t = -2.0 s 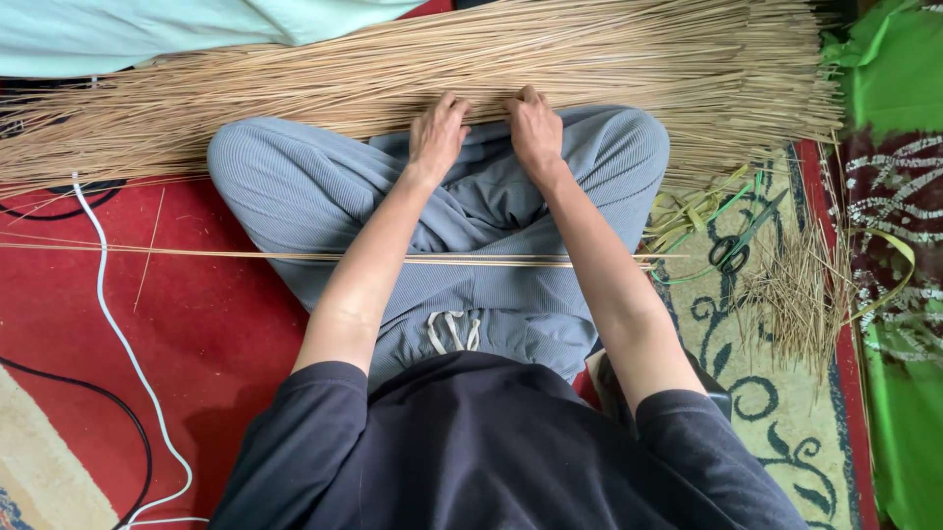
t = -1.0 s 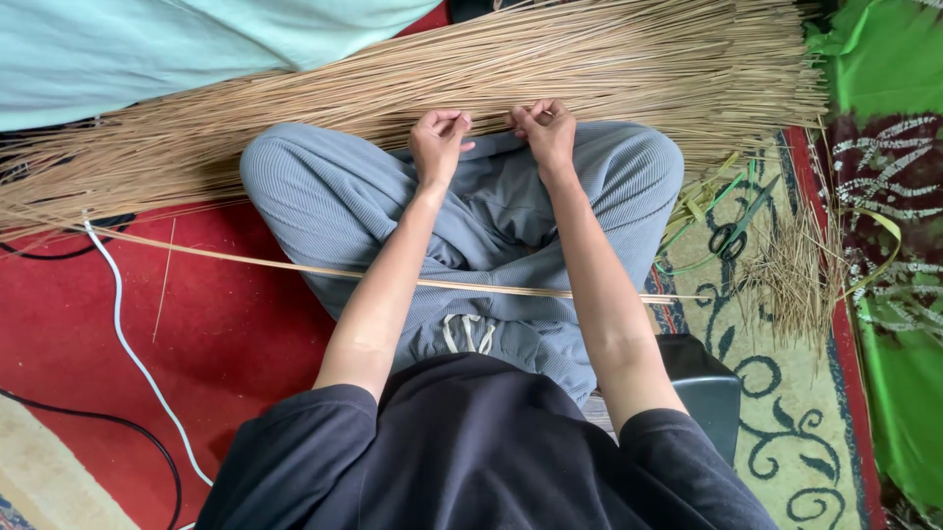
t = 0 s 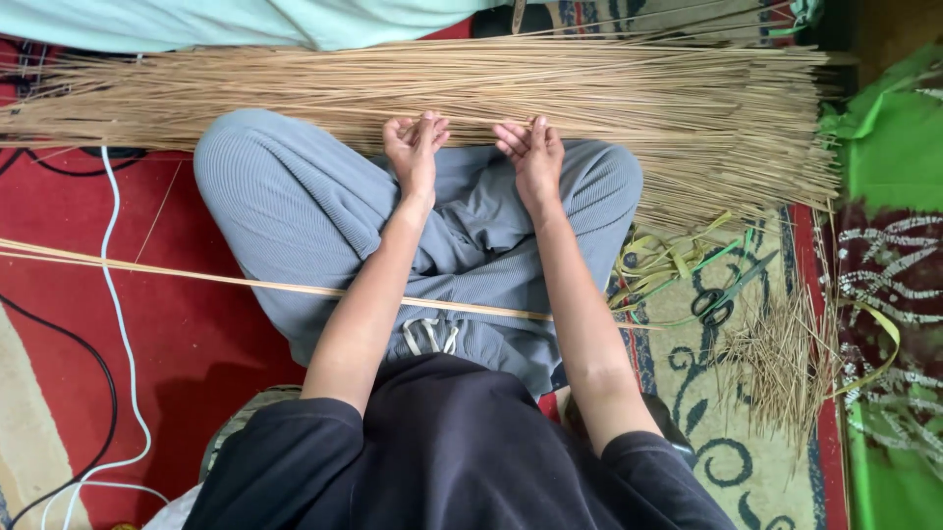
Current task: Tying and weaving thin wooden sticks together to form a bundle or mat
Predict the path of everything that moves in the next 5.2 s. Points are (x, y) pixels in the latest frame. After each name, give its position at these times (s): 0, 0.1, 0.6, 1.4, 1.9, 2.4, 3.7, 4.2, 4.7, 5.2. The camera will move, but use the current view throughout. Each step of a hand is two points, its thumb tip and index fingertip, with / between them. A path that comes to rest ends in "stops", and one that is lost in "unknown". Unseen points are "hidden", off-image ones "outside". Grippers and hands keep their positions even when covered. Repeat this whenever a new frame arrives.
thin wooden stick: (439, 116) (440, 117) (444, 122) (371, 178) (325, 184) (302, 180) (317, 184) (376, 198) (378, 199) (396, 200)
left hand: (428, 112)/(408, 119) (425, 116)/(407, 114) (467, 118)/(474, 112) (475, 176)/(485, 171) (473, 191)/(480, 185) (445, 185)/(465, 189) (444, 192)/(489, 208) (445, 195)/(480, 212) (441, 196)/(491, 212) (420, 193)/(466, 211)
right hand: (545, 118)/(532, 120) (546, 122)/(529, 122) (536, 125)/(520, 126) (603, 192)/(568, 188) (636, 213)/(587, 202) (612, 201)/(569, 199) (601, 217)/(567, 216) (605, 220)/(561, 220) (603, 217)/(562, 218) (635, 215)/(598, 215)

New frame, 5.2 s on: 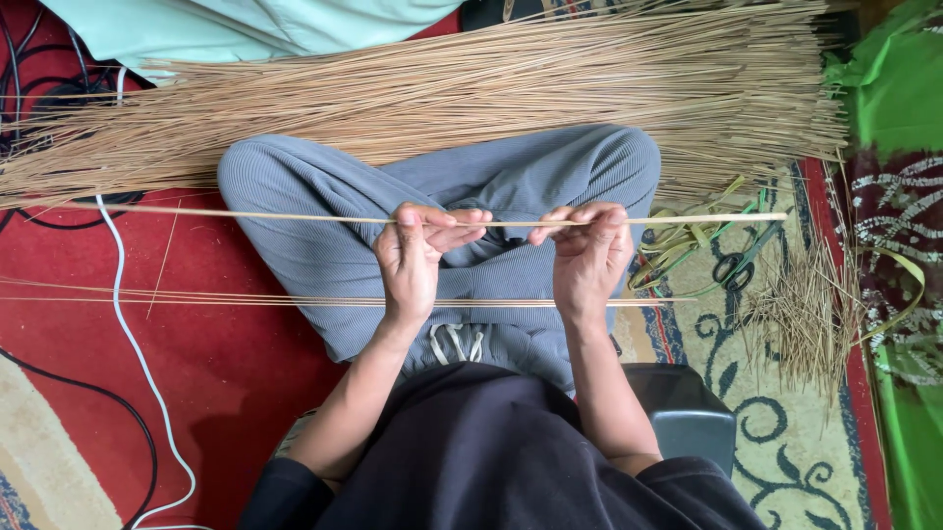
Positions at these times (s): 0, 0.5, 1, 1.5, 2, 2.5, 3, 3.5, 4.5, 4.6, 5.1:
thin wooden stick: (376, 221) (425, 221) (425, 219) (454, 214) (506, 213) (476, 218) (509, 212) (530, 212) (550, 211) stops
left hand: (399, 212)/(449, 226) (386, 209)/(436, 223) (358, 209)/(414, 208) (343, 204)/(393, 214) (341, 203)/(397, 211) (372, 208)/(424, 217) (375, 202)/(424, 213) (366, 197)/(421, 209) (356, 199)/(408, 213) stops
right hand: (624, 215)/(586, 218) (594, 209)/(567, 215) (598, 213)/(560, 216) (620, 206)/(580, 209) (605, 205)/(568, 208) (572, 208)/(540, 206) (592, 202)/(557, 208) (577, 203)/(548, 208) (580, 196)/(546, 207) stops

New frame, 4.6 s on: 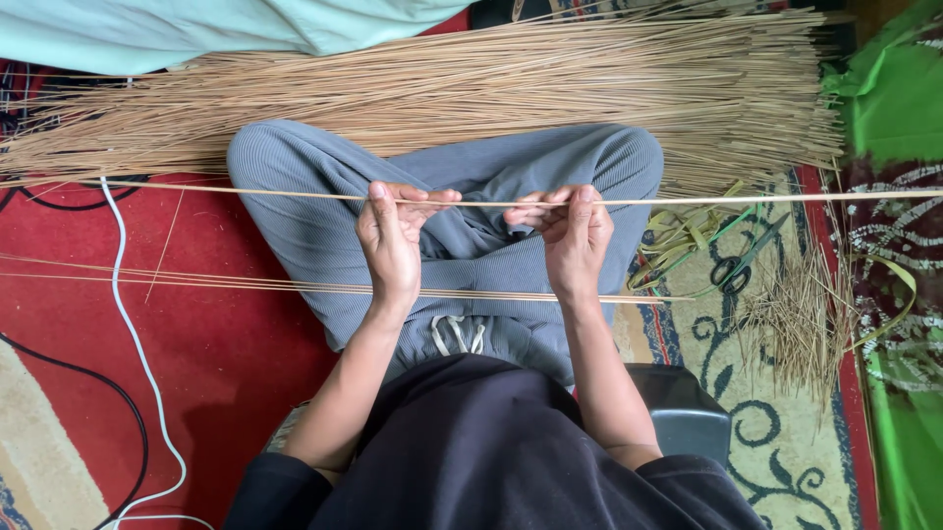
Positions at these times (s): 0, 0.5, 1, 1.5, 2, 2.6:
thin wooden stick: (560, 205) (560, 206) (559, 202) (558, 202) (557, 201) (523, 207)
left hand: (370, 188)/(420, 200) (365, 183)/(416, 199) (350, 178)/(401, 195) (319, 173)/(372, 193) (262, 173)/(319, 199) (369, 189)/(419, 200)
right hand: (592, 193)/(557, 201) (598, 193)/(561, 203) (613, 190)/(575, 200) (622, 190)/(586, 200) (638, 187)/(602, 196) (579, 196)/(543, 200)

